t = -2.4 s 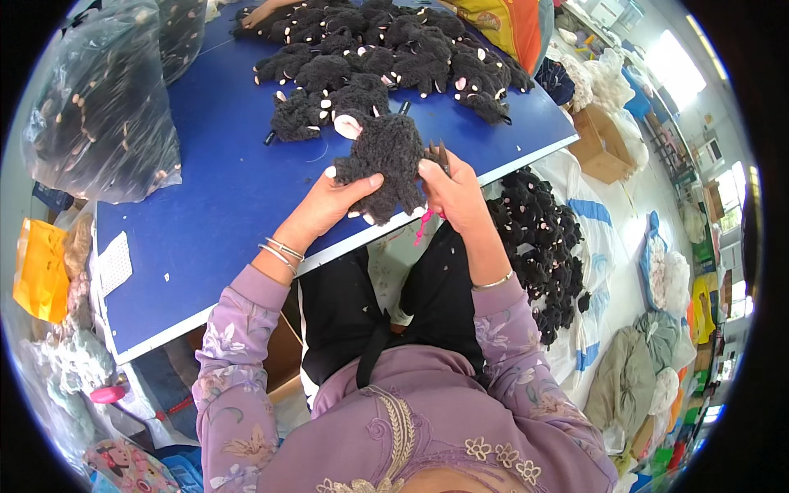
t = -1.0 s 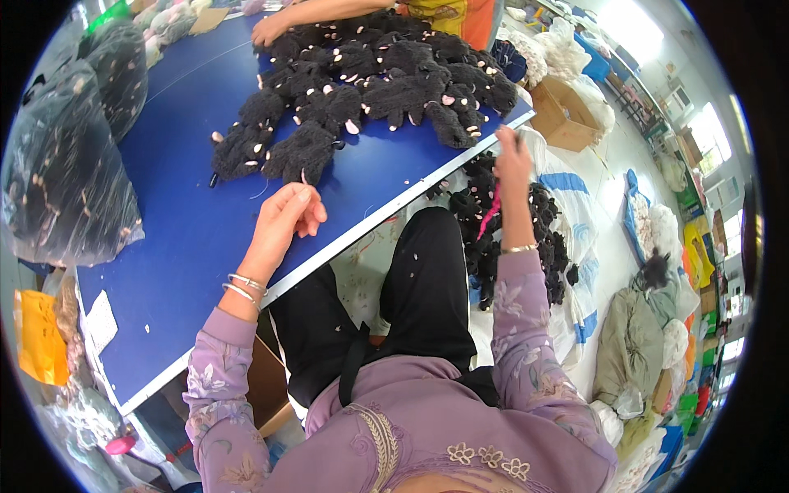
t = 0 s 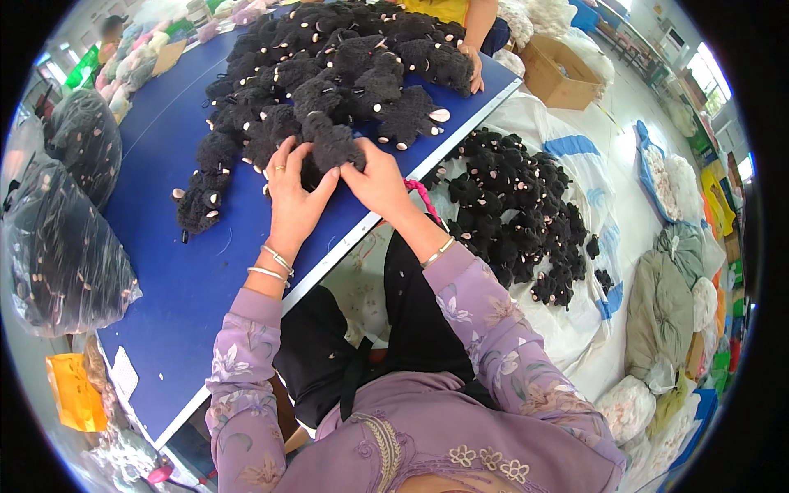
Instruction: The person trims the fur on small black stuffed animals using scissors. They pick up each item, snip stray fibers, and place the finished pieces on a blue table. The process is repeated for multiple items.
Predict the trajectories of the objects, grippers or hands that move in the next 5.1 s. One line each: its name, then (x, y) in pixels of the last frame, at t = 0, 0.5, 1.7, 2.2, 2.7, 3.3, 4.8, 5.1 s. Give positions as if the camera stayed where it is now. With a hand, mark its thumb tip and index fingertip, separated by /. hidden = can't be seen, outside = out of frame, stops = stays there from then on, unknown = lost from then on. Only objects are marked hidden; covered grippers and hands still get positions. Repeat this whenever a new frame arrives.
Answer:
thread snips with pink cord: hidden hidden (474, 198) hidden hidden hidden (462, 167) (418, 171)
black plush animal: (330, 143) (361, 163) (327, 184) stops
black plush animal: hidden hidden hidden (467, 193) (472, 192) (435, 179) (502, 114) (646, 214)
left hand: (332, 173)/(309, 147) (362, 203)/(343, 152) (390, 200)/(405, 171) (389, 220)/(395, 194) (393, 215)/(401, 192) (401, 182)/(413, 162) (226, 180)/(247, 171) (271, 179)/(288, 178)
right hand: (343, 162)/(349, 148) (371, 172)/(366, 166) (469, 195)/(461, 201) (494, 183)/(496, 174) (486, 206)/(488, 204) (473, 173)/(455, 150) (536, 132)/(506, 115) (386, 174)/(401, 154)

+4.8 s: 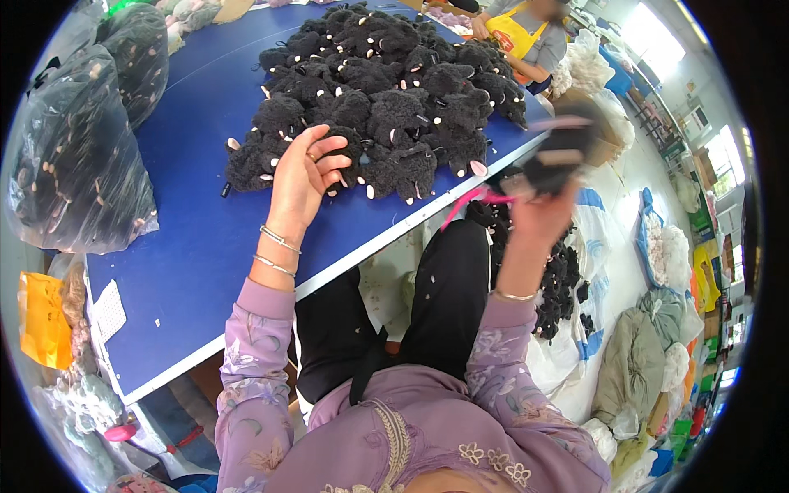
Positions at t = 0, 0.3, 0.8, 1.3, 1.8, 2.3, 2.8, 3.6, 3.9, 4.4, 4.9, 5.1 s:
thread snips with pink cord: (515, 185) (478, 179) (450, 175) (457, 182) (455, 184) hidden hidden (448, 171) (464, 161) (547, 190) (496, 167) (490, 185)
black plush animal: (399, 170) (399, 170) (413, 165) (402, 175) (404, 184) (411, 186) (408, 184) (399, 205) (421, 186) (579, 133) hidden hidden
black plush animal: (561, 150) (650, 252) hidden hidden hidden hidden hidden hidden hidden hidden hidden hidden
left hand: (308, 131)/(328, 131) (353, 145)/(367, 150) (402, 194)/(379, 145) (403, 202)/(393, 148) (406, 206)/(403, 154) (405, 204)/(403, 153) (406, 206)/(403, 154) (395, 191)/(423, 203) (407, 191)/(410, 184) (388, 175)/(396, 190) (396, 182)/(400, 178) (410, 201)/(385, 144)
right hand: (581, 172)/(560, 153) (453, 173)/(464, 161) (429, 187)/(423, 179) (426, 176)/(435, 154) (430, 176)/(436, 172) (462, 184)/(460, 198) (436, 180)/(448, 199) (425, 187)/(422, 180) (446, 163)/(436, 165) (581, 157)/(568, 143) (477, 166)/(482, 163) (467, 185)/(469, 176)

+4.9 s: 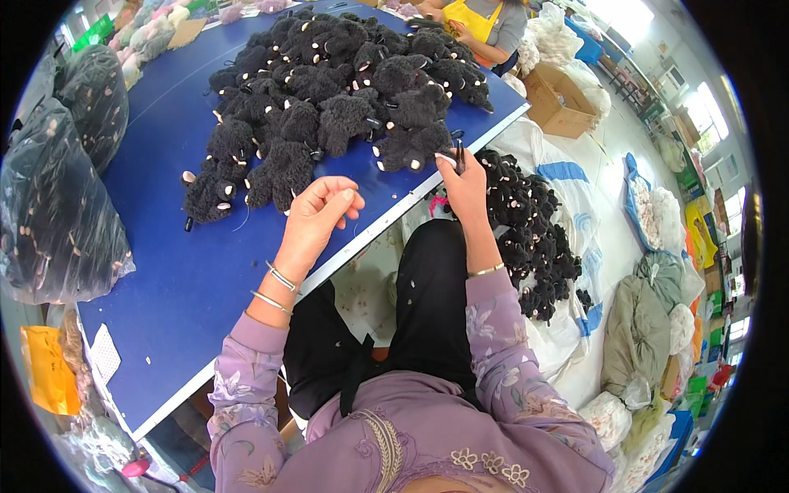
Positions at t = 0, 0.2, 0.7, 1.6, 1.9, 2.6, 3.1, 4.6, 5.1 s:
thread snips with pink cord: (459, 158) (450, 180) (432, 188) (380, 204) (380, 204) (435, 181) (447, 178) (388, 207) (370, 253)
black plush animal: (413, 145) (400, 154) (368, 210) (362, 201) (362, 201) (366, 205) (359, 209) (335, 192) (349, 191)
left hand: (349, 193)/(354, 188) (367, 211)/(334, 155) (368, 228)/(370, 198) (360, 216)/(355, 185) (360, 216)/(356, 186) (361, 216)/(360, 188) (336, 179)/(345, 169) (309, 177)/(319, 158) (339, 185)/(348, 172)
right hand: (439, 160)/(444, 156) (426, 184)/(427, 174) (397, 195)/(396, 172) (381, 214)/(401, 221) (379, 213)/(401, 221) (402, 192)/(405, 183) (421, 183)/(416, 187) (371, 206)/(363, 201) (362, 252)/(357, 244)

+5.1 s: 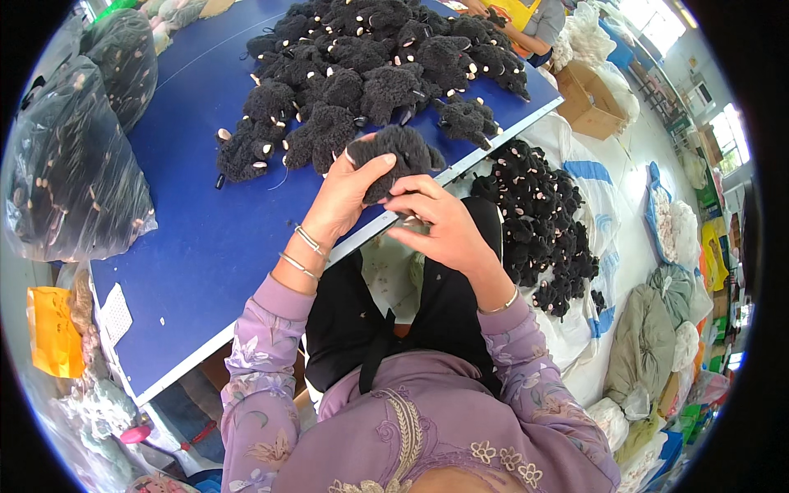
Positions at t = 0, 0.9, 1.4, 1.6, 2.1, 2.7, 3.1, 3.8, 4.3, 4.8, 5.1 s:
thread snips with pink cord: (409, 221) (461, 160) (482, 135) (484, 134) (425, 195) (421, 174) (430, 177) (427, 167) (439, 191) (445, 193) (487, 169)
black plush animal: (394, 158) (459, 143) hidden hidden hidden hidden hidden hidden hidden hidden hidden
black plush animal: (467, 121) (462, 114) (459, 111) (458, 122) (399, 154) (398, 159) (402, 161) (407, 166) stops
left hand: (385, 151)/(392, 141) (374, 148)/(385, 149) (382, 155)/(391, 159) (389, 160)/(395, 159) (403, 173)/(396, 150) (395, 179)/(386, 152) (393, 181)/(382, 154) (388, 191)/(389, 159) stops
right hand: (402, 220)/(398, 211) (477, 166)/(466, 152) (468, 133)/(476, 129) (467, 138)/(468, 142) (404, 198)/(402, 194) (426, 182)/(430, 181) (420, 180)/(435, 187) (428, 177)/(430, 189) (418, 198)/(422, 186) (423, 194)/(424, 193) (457, 176)/(447, 181)

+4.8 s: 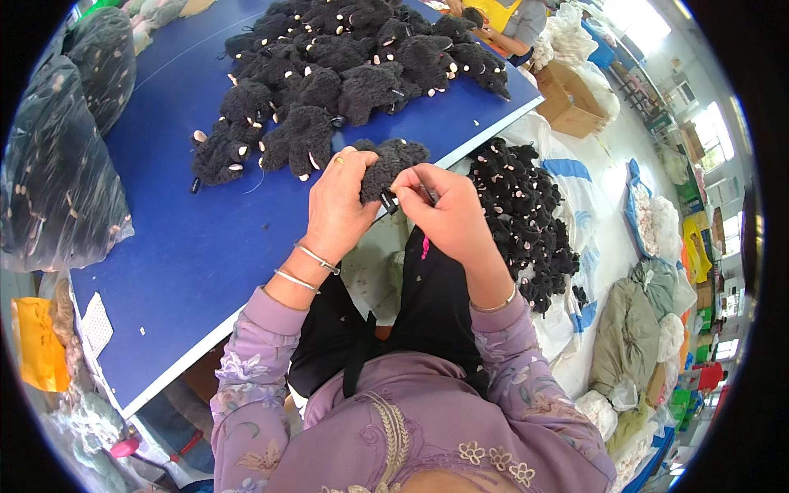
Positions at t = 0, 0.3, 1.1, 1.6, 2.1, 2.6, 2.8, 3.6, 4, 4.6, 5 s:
thread snips with pink cord: (425, 194) (468, 169) (404, 193) (402, 192) (399, 188) (443, 172) (431, 189) (408, 138) (354, 112) (364, 117) (353, 127)
black plush animal: (391, 168) (387, 166) (390, 166) (390, 167) (390, 168) (393, 179) (385, 185) hidden hidden hidden hidden
left hand: (370, 193)/(371, 161) (365, 191)/(367, 160) (369, 191)/(369, 160) (366, 192)/(370, 160) (367, 192)/(371, 159) (375, 162)/(382, 157) (359, 150)/(376, 153) (309, 158)/(295, 129) (264, 135)/(288, 129) (267, 130)/(279, 122) (284, 135)/(290, 124)
right hand: (402, 195)/(403, 194) (438, 177)/(427, 182) (400, 202)/(417, 203) (401, 204)/(414, 206) (402, 193)/(409, 199) (429, 169)/(420, 163) (406, 201)/(396, 177) (400, 121)/(377, 137) (336, 119)/(332, 123) (341, 121)/(343, 141) (321, 142)/(331, 136)

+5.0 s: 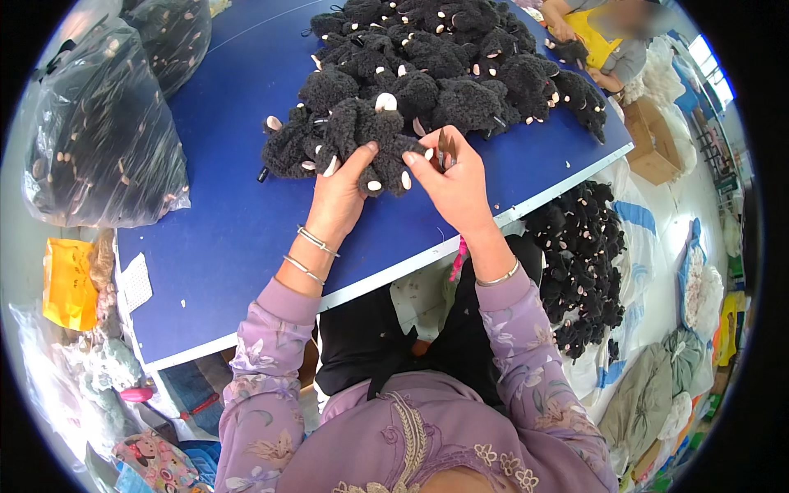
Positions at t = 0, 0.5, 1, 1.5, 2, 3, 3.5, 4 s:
thread snips with pink cord: (445, 149) (651, 182) (450, 148) (467, 141) (482, 146) (500, 178) (419, 188) (421, 190)
black plush animal: (369, 144) (702, 152) hidden hidden hidden hidden hidden hidden
black plush animal: (291, 145) (291, 145) (330, 143) (404, 148) (387, 153) (403, 164) stops
left hand: (370, 142)/(376, 128) (324, 121)/(337, 132) (316, 154)/(307, 131) (372, 148)/(333, 107) (366, 156)/(369, 141) (394, 171)/(392, 147) (391, 173)/(382, 152) (397, 175)/(385, 151)
right hand: (408, 158)/(421, 153) (680, 179)/(662, 145) (425, 156)/(428, 160) (429, 145)/(432, 134) (447, 144)/(446, 134) (470, 178)/(461, 194) (420, 201)/(427, 208) (423, 200)/(429, 207)

